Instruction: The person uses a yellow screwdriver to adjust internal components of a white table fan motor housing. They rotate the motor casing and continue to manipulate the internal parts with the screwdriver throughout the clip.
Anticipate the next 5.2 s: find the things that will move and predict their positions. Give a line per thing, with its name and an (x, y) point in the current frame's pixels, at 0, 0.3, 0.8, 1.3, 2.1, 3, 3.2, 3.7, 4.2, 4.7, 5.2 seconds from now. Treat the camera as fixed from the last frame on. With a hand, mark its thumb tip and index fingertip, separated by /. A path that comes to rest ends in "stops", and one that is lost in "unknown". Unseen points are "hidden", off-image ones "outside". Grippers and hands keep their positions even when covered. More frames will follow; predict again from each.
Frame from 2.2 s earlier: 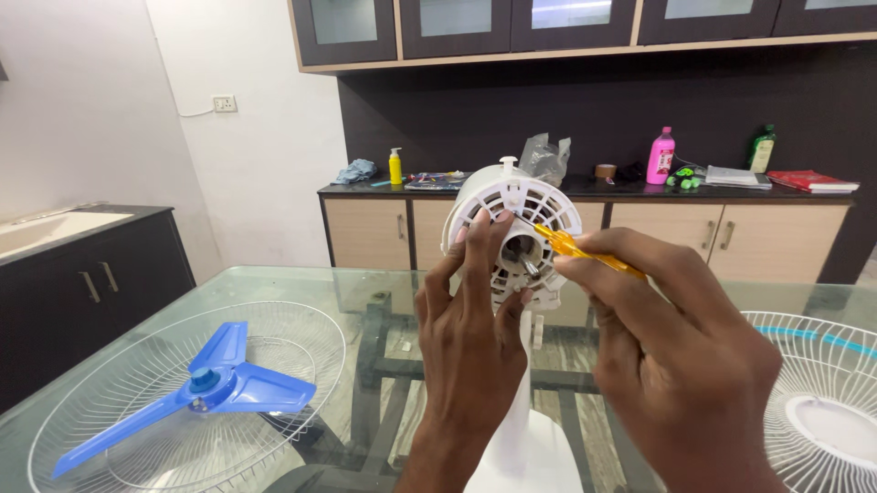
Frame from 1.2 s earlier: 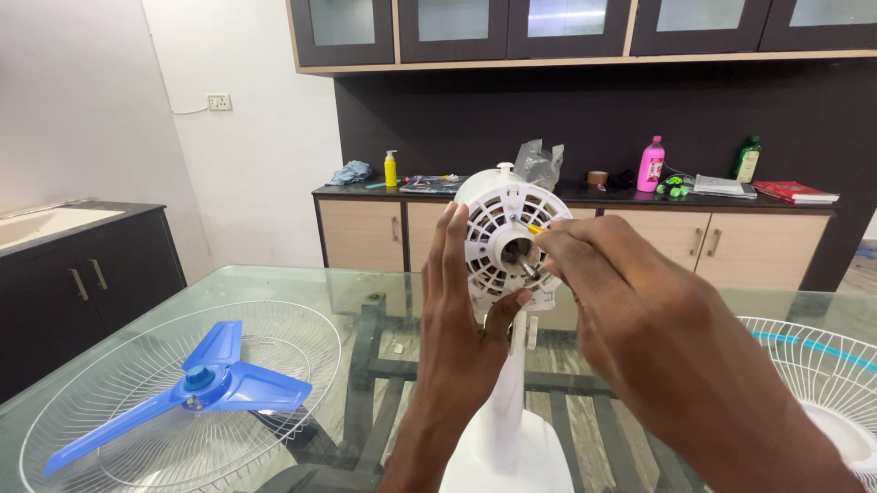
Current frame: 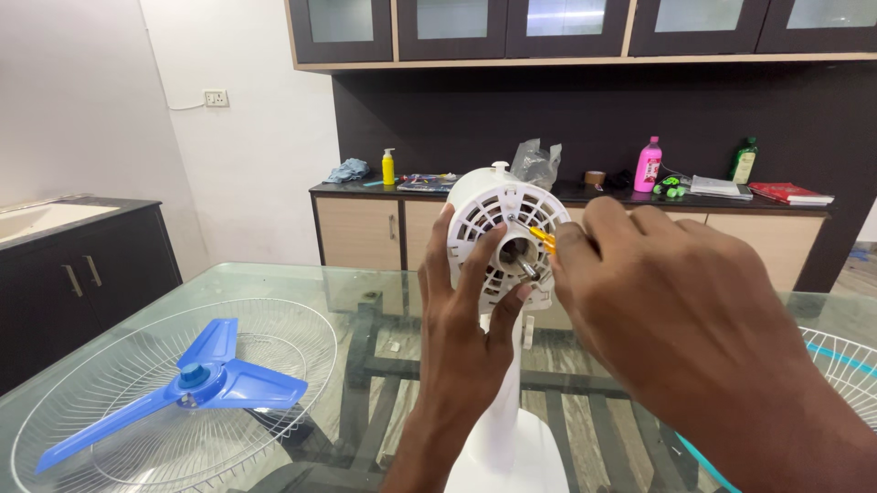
yellow screwdriver: (547, 240) (534, 237) (550, 242) (533, 224) (536, 235) (557, 240) (565, 243) (547, 230) (542, 232) (560, 223) (594, 242)
left hand: (529, 285)/(502, 224) (519, 282)/(498, 227) (522, 279)/(496, 224) (522, 279)/(497, 226) (516, 282)/(494, 225) (539, 293)/(455, 217) (534, 298)/(457, 215) (529, 300)/(456, 216) (529, 298)/(459, 218) (519, 301)/(479, 233) (506, 296)/(470, 225)
right hand: (568, 278)/(596, 245) (569, 278)/(597, 262) (526, 269)/(596, 282) (587, 264)/(576, 223) (538, 275)/(575, 266) (553, 257)/(565, 231) (551, 259)/(590, 265) (558, 261)/(568, 233) (536, 262)/(558, 241) (568, 257)/(575, 237) (567, 253)/(586, 214)

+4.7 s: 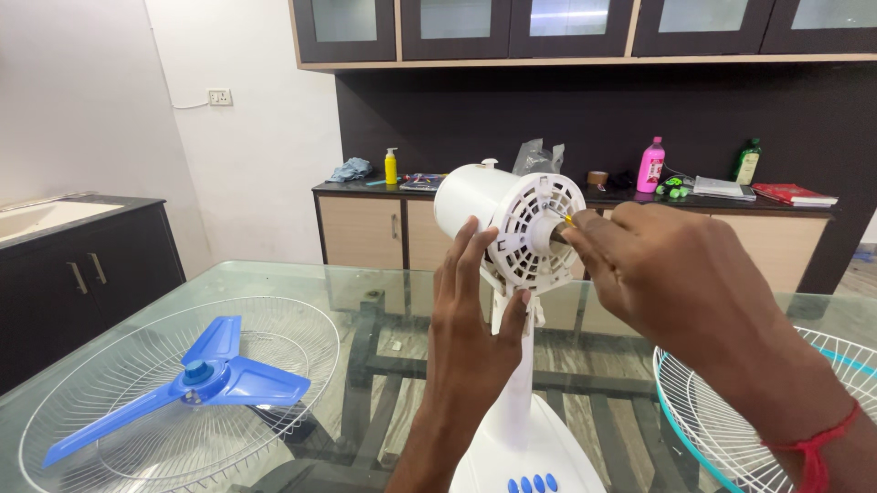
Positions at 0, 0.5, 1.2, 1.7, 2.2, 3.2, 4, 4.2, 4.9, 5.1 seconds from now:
yellow screwdriver: (569, 220) (603, 240) (599, 251) (582, 265) (587, 254) (572, 249) (565, 263) (563, 252) (547, 235) (546, 233)
left hand: (527, 298)/(488, 230) (514, 293)/(479, 222) (540, 347)/(512, 302) (518, 369)/(504, 331) (476, 338)/(409, 234) (480, 262)/(457, 227) (481, 261)/(456, 225) (480, 262)/(457, 225) (476, 266)/(460, 224) (474, 267)/(460, 227)
right hand: (577, 254)/(583, 235) (576, 250)/(595, 212) (581, 269)/(598, 259) (557, 284)/(576, 260) (577, 273)/(589, 256) (561, 278)/(598, 268) (559, 282)/(563, 260) (552, 269)/(556, 245) (551, 261)/(561, 238) (545, 259)/(555, 234)

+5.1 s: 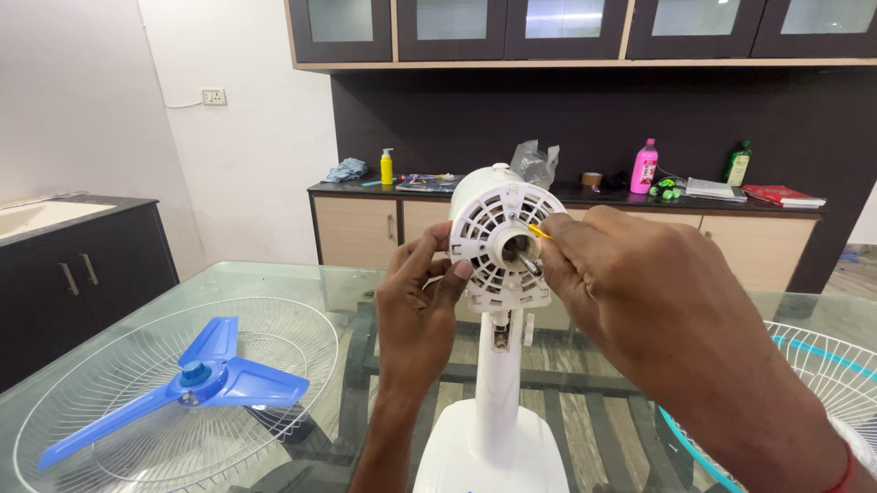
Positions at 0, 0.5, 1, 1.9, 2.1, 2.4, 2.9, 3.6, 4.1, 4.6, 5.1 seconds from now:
yellow screwdriver: (541, 233) (545, 232) (560, 241) (663, 315) (658, 339) (661, 356) (649, 431) (647, 484) stops
left hand: (469, 267)/(455, 227) (470, 266)/(457, 223) (469, 264)/(456, 225) (472, 264)/(444, 224) (467, 263)/(454, 228) (460, 264)/(447, 232) (462, 267)/(448, 234) (462, 267)/(447, 235) (493, 284)/(447, 245) (512, 323)/(479, 288) (500, 313)/(470, 278)
right hand: (540, 258)/(550, 234) (532, 258)/(555, 246) (539, 256)/(553, 235) (660, 328)/(684, 343) (656, 357)/(673, 354) (661, 373)/(668, 346) (654, 443)/(652, 422) (655, 485)/(653, 464) (575, 343)/(599, 319) (538, 329)/(547, 291) (539, 329)/(545, 302)

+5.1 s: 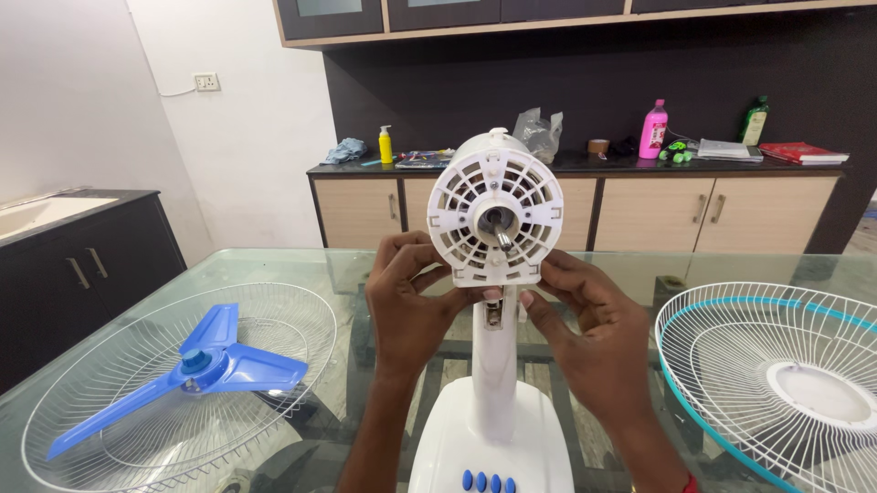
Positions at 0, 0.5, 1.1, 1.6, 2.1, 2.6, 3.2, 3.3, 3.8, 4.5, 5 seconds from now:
left hand: (489, 286)/(457, 252) (477, 283)/(472, 243) (459, 278)/(478, 261) (446, 275)/(476, 277) (450, 280)/(440, 263) (452, 283)/(448, 274) (456, 280)/(453, 291) (456, 282)/(453, 287) (452, 281)/(453, 280) (456, 253)/(408, 230) (451, 246)/(420, 214)
right hand: (530, 300)/(535, 272) (501, 315)/(540, 275) (491, 319)/(541, 272) (481, 313)/(541, 270) (483, 308)/(532, 273) (519, 292)/(537, 273) (530, 285)/(537, 280) (531, 284)/(537, 277) (528, 284)/(535, 282) (565, 283)/(577, 271) (558, 336)/(561, 319)

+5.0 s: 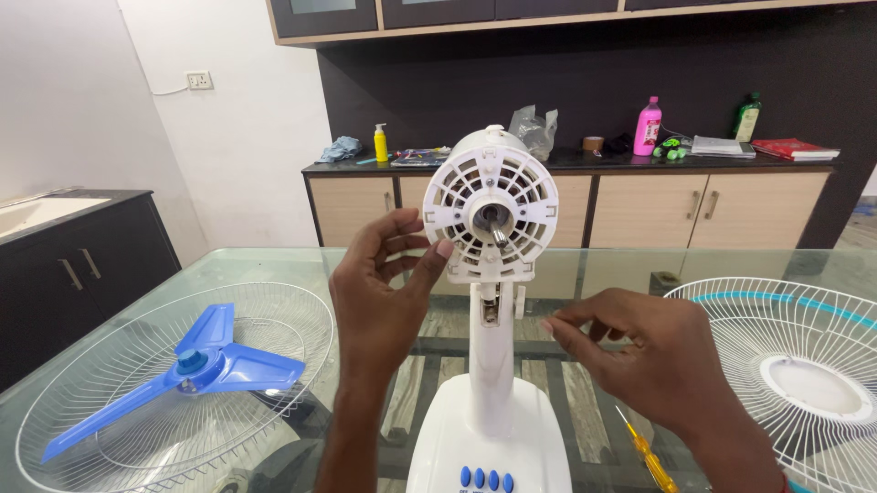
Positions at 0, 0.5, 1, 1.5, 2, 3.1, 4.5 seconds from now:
white table fan body: (491, 237) (492, 236) (496, 237) (522, 241) (524, 241) (557, 245) (567, 245)
left hand: (447, 244)/(416, 212) (487, 349)/(456, 299) (522, 350)/(501, 335) (538, 367)/(530, 328) (521, 372)/(523, 336) (530, 275)/(451, 198) (500, 253)/(461, 203)
right hand: (556, 333)/(558, 317) (614, 411)/(633, 400) (656, 459)/(674, 449) (602, 338)/(626, 320) (590, 286)/(654, 217) (643, 227)/(679, 195) (638, 224)/(679, 163)

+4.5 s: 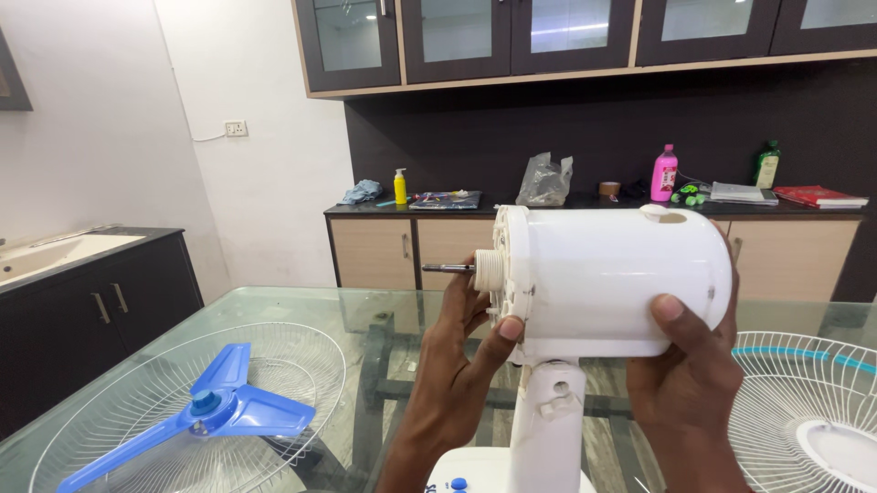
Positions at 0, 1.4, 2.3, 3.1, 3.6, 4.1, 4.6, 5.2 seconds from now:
left hand: (517, 318)/(478, 262) (516, 317)/(485, 262) (503, 310)/(485, 259) (501, 310)/(480, 257) (504, 333)/(478, 272) (508, 337)/(492, 288) stops
right hand: (651, 293)/(690, 230) (662, 297)/(684, 218) (536, 336)/(559, 239) (529, 331)/(549, 216) (614, 326)/(706, 197) (610, 341)/(686, 238) (618, 338)/(688, 240) (590, 349)/(621, 288)

